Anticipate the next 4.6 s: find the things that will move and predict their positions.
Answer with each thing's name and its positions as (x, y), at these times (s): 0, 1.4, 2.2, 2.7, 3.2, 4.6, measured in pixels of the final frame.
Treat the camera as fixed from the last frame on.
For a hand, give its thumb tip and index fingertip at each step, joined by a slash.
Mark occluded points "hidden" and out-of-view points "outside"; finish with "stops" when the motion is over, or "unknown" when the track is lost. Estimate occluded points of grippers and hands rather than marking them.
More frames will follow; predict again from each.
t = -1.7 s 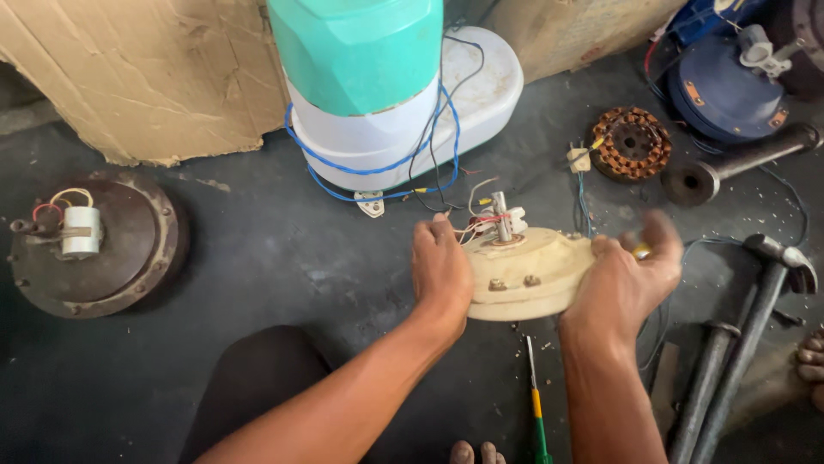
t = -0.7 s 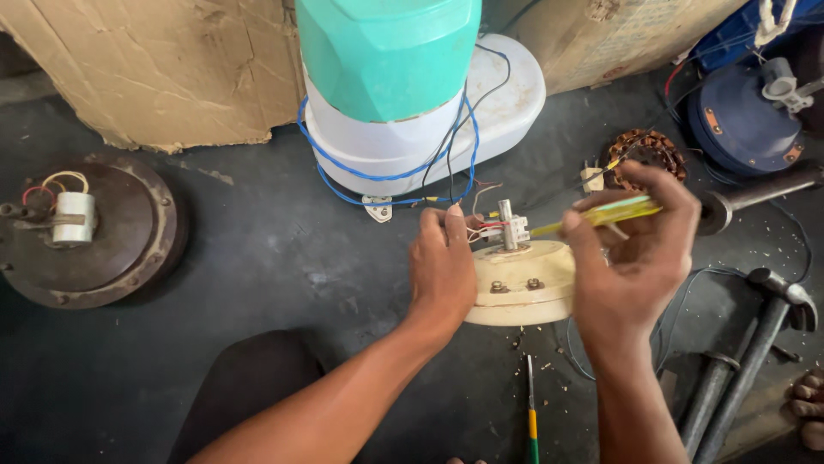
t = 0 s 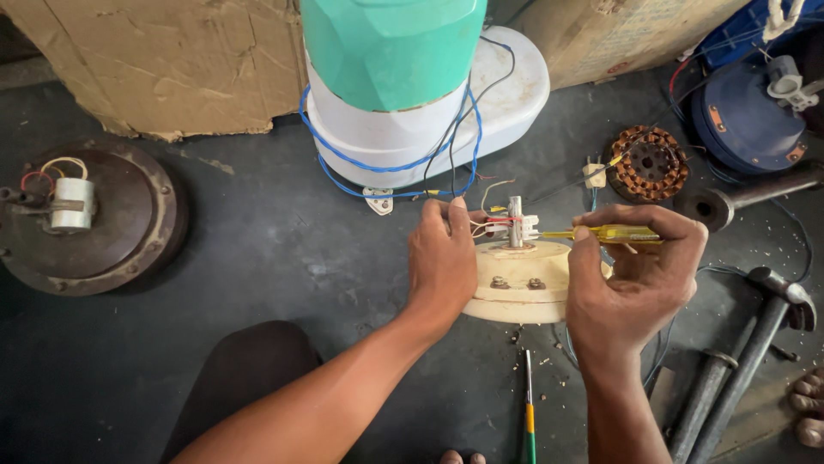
cream ceiling fan motor: (523, 281) (512, 271) stops
yellow tester screwdriver: (605, 233) (587, 218) (581, 207) stops
left hand: (461, 199)/(463, 221) (449, 193)/(458, 214) stops
right hand: (584, 230)/(635, 212) (559, 211)/(602, 174) (566, 205)/(622, 155) (575, 206)/(627, 160) (584, 209)/(610, 170) (589, 203)/(621, 183)

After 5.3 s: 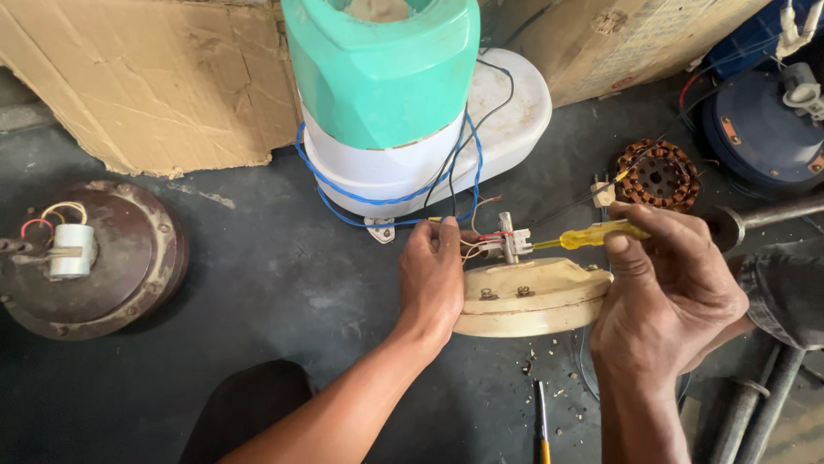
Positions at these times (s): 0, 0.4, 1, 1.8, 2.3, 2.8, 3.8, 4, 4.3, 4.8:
yellow tester screwdriver: (590, 236) (628, 231) (598, 222) (569, 213) (563, 218) (594, 207) (569, 218) (570, 219) (570, 218) (558, 217)
left hand: (451, 218)/(464, 239) (455, 221)/(465, 233) (480, 226)/(487, 224) (499, 237)/(496, 231) (503, 238)/(500, 231) (507, 249)/(505, 242) (503, 262)/(504, 247) stops
right hand: (611, 232)/(641, 212) (607, 198)/(610, 179) (505, 228)/(506, 211) (527, 220)/(521, 210) (521, 225)/(527, 224) (535, 217)/(540, 217) (520, 233)/(536, 233) (520, 234)/(537, 232) (519, 236)/(537, 233) (514, 236)/(527, 233)

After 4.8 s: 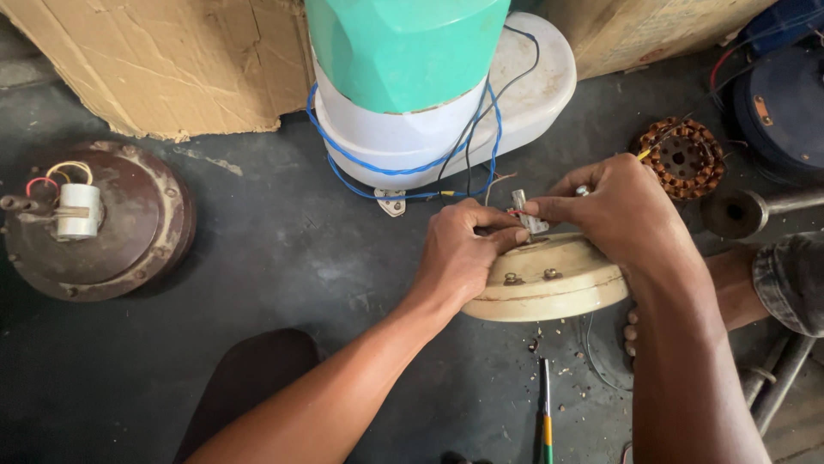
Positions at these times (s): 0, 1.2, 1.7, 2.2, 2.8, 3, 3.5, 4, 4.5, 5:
yellow tester screwdriver: (583, 192) (678, 198) (666, 198) (640, 204) (617, 209) (614, 204) (599, 205) (599, 207) (598, 202) (588, 201)
right hand: (535, 211)/(548, 209) (697, 186)/(750, 182) (649, 185)/(740, 154) (623, 194)/(691, 145) (608, 197)/(656, 147) (593, 190)/(649, 141) (580, 200)/(620, 146) (570, 192)/(620, 140) (576, 187)/(623, 126) (579, 204)/(618, 137)

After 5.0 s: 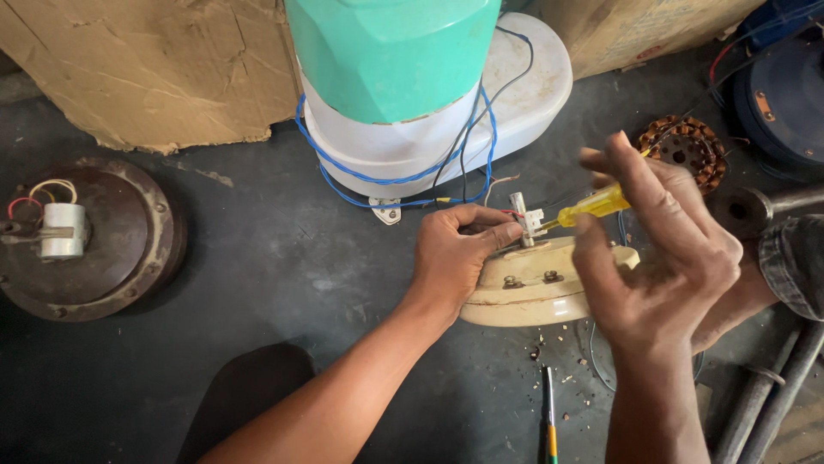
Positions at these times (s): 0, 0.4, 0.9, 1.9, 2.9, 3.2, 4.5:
yellow tester screwdriver: (591, 208) (586, 210) (581, 210) (587, 202) (578, 206) stops
right hand: (582, 210)/(622, 140) (586, 208)/(614, 156) (565, 216)/(591, 159) (569, 209)/(591, 143) (557, 204)/(574, 158) (565, 210)/(580, 149) (582, 191)/(588, 167)

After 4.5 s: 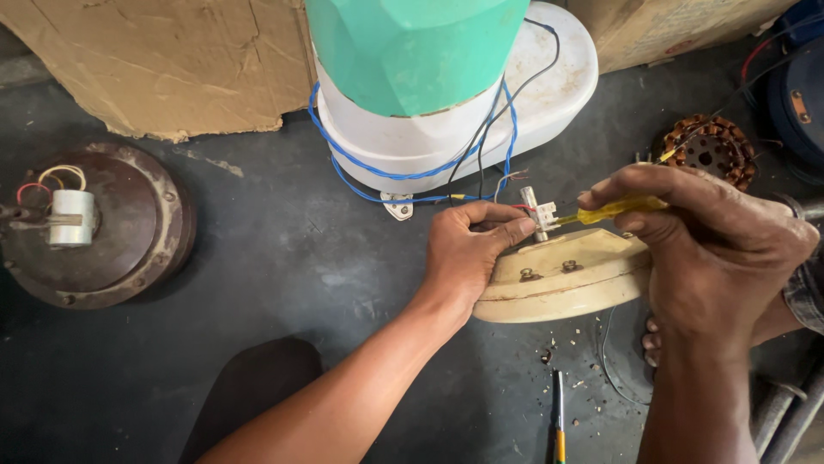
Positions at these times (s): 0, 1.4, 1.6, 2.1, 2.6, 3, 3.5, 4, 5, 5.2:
cream ceiling fan motor: (556, 275) (557, 282) (562, 283) (591, 280) (600, 280) (595, 293) (593, 333) (601, 353) (589, 341) (589, 344)
yellow tester screwdriver: (612, 210) (653, 213) (666, 212) (718, 184) outside (646, 406) (626, 406) outside (708, 355) (703, 357)
left hand: (531, 225)/(526, 222) (541, 230)/(531, 224) (541, 231)/(532, 227) (611, 324)/(584, 249) (610, 320)/(592, 256) (598, 343)/(560, 209) (594, 407)/(567, 229) (604, 421)/(579, 246) (592, 410)/(574, 244) (594, 415)/(576, 246)
right hand: (618, 191)/(627, 166) (640, 188)/(680, 171) (662, 186)/(711, 169) (727, 191)/(776, 211) (784, 438)/(800, 452) (617, 412)/(714, 347) (598, 403)/(671, 327) outside/(809, 453) (691, 344)/(713, 330) (685, 351)/(704, 330)

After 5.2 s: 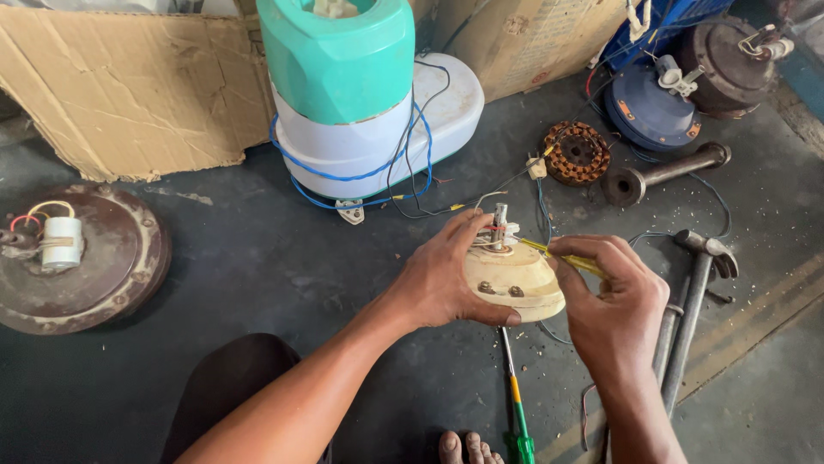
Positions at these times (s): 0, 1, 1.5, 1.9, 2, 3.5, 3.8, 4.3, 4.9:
cream ceiling fan motor: (505, 278) (506, 274) (502, 272) (502, 275) (502, 275) (492, 296) (496, 298) (494, 293) (494, 290)
yellow tester screwdriver: (566, 258) (562, 258) (564, 257) (571, 265) (568, 263) (563, 407) (539, 403) (572, 399) (553, 386)
left hand: (515, 326)/(485, 214) (511, 318)/(481, 211) (509, 317)/(479, 210) (510, 320)/(480, 210) (510, 319)/(480, 210) (455, 288)/(450, 283) (483, 292)/(486, 278) (465, 281)/(491, 262) (471, 285)/(488, 283)
right hand: (556, 258)/(563, 240) (545, 260)/(563, 242) (550, 253)/(570, 235) (553, 261)/(570, 244) (553, 259)/(572, 242) (552, 406)/(560, 381) (523, 402)/(529, 377) (559, 395)/(565, 382) (550, 395)/(555, 386)

